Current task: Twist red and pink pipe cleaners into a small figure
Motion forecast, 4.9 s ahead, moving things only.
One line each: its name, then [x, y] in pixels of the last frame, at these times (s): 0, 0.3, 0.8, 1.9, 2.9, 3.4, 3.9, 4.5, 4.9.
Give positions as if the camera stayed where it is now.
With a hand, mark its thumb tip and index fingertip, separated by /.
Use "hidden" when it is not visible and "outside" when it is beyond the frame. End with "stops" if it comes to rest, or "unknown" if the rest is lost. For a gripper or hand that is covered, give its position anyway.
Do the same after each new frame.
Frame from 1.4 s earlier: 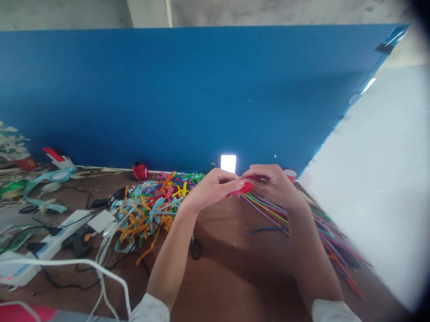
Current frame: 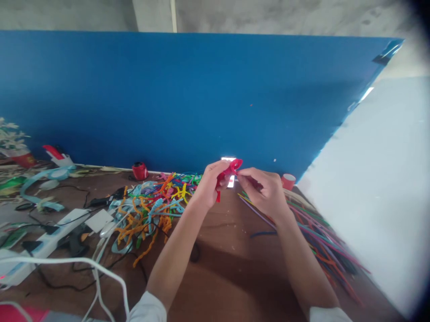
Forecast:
red and pink pipe cleaner figure: [232, 169] [239, 166] [242, 178] [237, 171] [231, 171] [235, 179] [233, 173] [236, 168] [237, 185]
left hand: [232, 162]/[227, 173] [237, 161]/[231, 177] [241, 172]/[234, 189] [235, 165]/[227, 180] [229, 165]/[220, 177] [236, 174]/[223, 185] [230, 168]/[225, 182] [233, 163]/[224, 178] [235, 181]/[223, 190]
right hand: [241, 178]/[237, 179] [244, 175]/[242, 179] [244, 179]/[246, 184] [238, 180]/[237, 187] [236, 178]/[234, 185] [239, 180]/[243, 186] stops

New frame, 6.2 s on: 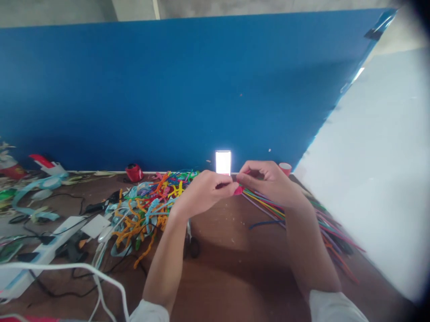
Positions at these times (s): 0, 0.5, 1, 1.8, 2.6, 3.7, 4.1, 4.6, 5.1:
red and pink pipe cleaner figure: [238, 190] [231, 165] [234, 170] [233, 168] [233, 164] [228, 162] [232, 169] [231, 176] [227, 173]
left hand: [236, 185]/[219, 197] [225, 162]/[217, 179] [231, 162]/[230, 183] [230, 162]/[224, 181] [235, 166]/[238, 161] [234, 163]/[231, 164] [236, 163]/[229, 171] [235, 164]/[235, 182] [232, 162]/[232, 177]
right hand: [237, 178]/[240, 185] [236, 171]/[237, 179] [239, 170]/[237, 176] [237, 171]/[236, 170] [238, 165]/[241, 172] [235, 170]/[237, 175] [237, 173]/[240, 176] [235, 175]/[234, 173] [230, 174]/[234, 174]

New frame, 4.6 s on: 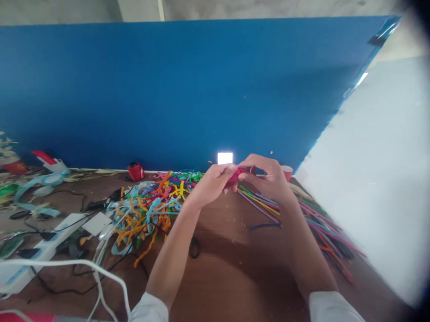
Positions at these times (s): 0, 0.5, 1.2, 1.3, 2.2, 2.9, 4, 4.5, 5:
red and pink pipe cleaner figure: [234, 176] [231, 174] [231, 165] [232, 165] [224, 168] [219, 171] [220, 172] [224, 168] [222, 166]
left hand: [239, 164]/[237, 183] [235, 163]/[235, 178] [226, 170]/[227, 173] [226, 170]/[227, 174] [227, 176]/[226, 174] [226, 174]/[223, 172] [232, 176]/[228, 169] [233, 165]/[230, 170] [229, 166]/[226, 164]
right hand: [238, 176]/[237, 173] [233, 175]/[237, 174] [244, 161]/[241, 160] [245, 160]/[239, 158] [252, 185]/[251, 188] [259, 201]/[260, 197] [240, 186]/[236, 184] [248, 183]/[240, 177] [241, 178]/[236, 173]

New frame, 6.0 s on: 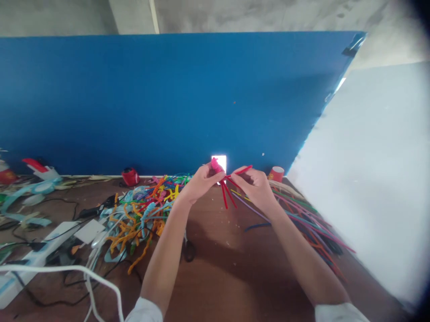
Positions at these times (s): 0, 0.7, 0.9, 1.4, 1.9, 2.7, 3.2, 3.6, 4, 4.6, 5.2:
left hand: [229, 174]/[224, 176] [230, 186]/[227, 175] [231, 187]/[227, 177] [226, 175]/[220, 174] [228, 177]/[225, 171] [233, 179]/[230, 177] [230, 177]/[226, 180] [228, 174]/[224, 180] [231, 175]/[226, 182] [234, 178]/[232, 182] [229, 168]/[231, 172]
right hand: [233, 176]/[232, 180] [235, 174]/[235, 180] [236, 174]/[238, 162] [234, 180]/[227, 168] [236, 181]/[226, 178] [236, 174]/[245, 187] [234, 177]/[237, 179] [235, 179]/[240, 168] [241, 180]/[231, 167] [234, 184]/[232, 180] [233, 177]/[237, 184]

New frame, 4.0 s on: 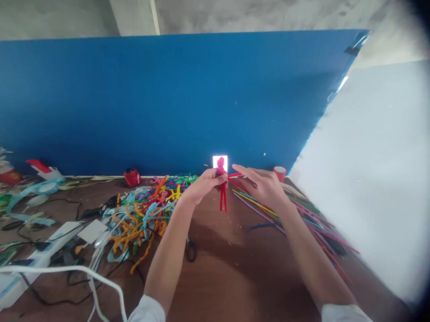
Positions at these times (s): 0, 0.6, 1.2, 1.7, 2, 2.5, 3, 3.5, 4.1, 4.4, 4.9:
red and pink pipe cleaner figure: [222, 173] [228, 174] [226, 174] [224, 173] [239, 172] [247, 168] [245, 168] [244, 168] [239, 170] [238, 172] [229, 173]
left hand: [232, 175]/[227, 182] [236, 178]/[234, 182] [230, 168]/[232, 172] [229, 168]/[227, 172] [206, 170]/[205, 174] unknown
right hand: [242, 180]/[233, 167] [236, 184]/[233, 180] [235, 177]/[238, 184] [235, 176]/[235, 180] [244, 169]/[246, 176] [251, 166]/[252, 172] [250, 166]/[252, 173] [249, 168]/[250, 174] [244, 172]/[245, 176] [244, 172]/[243, 178] [236, 177]/[237, 181]

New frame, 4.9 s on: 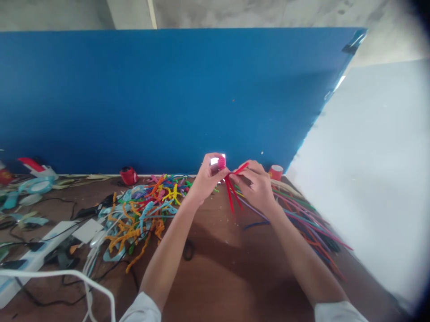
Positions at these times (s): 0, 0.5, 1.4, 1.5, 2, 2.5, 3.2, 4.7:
left hand: [230, 170]/[222, 159] [232, 173]/[228, 165] [228, 174]/[225, 173] [230, 176]/[225, 173] [231, 175]/[225, 168] stops
right hand: [233, 176]/[234, 179] [234, 171]/[238, 180] [231, 173]/[235, 182] [232, 174]/[235, 182] [236, 172]/[241, 158] [231, 176]/[236, 185] [238, 168]/[236, 170] [231, 175]/[233, 184]

